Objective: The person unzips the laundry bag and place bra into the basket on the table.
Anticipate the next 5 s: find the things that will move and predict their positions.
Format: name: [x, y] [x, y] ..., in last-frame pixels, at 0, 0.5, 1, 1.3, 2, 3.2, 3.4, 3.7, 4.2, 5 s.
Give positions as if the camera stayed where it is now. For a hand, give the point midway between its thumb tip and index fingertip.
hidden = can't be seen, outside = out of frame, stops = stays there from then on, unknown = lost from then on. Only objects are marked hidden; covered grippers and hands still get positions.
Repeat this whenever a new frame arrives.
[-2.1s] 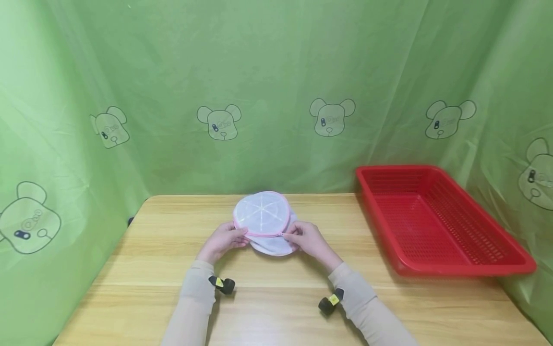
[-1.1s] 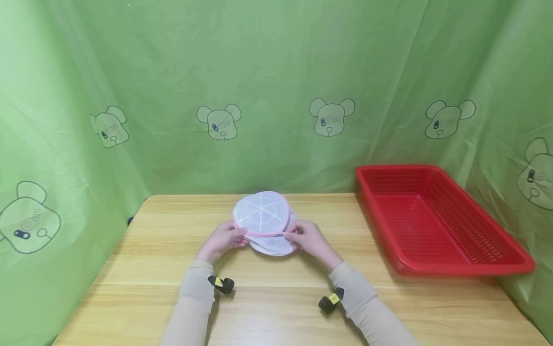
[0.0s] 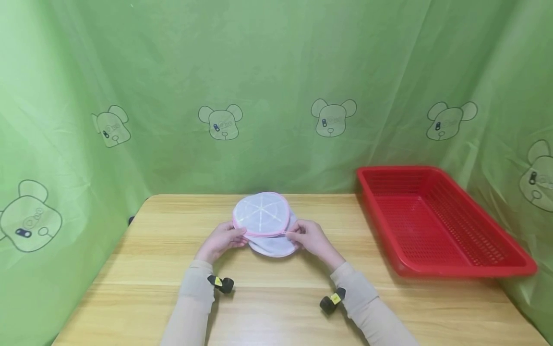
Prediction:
right hand: [302, 234] [302, 234] [303, 234] [303, 234] [300, 238] [296, 241] stops

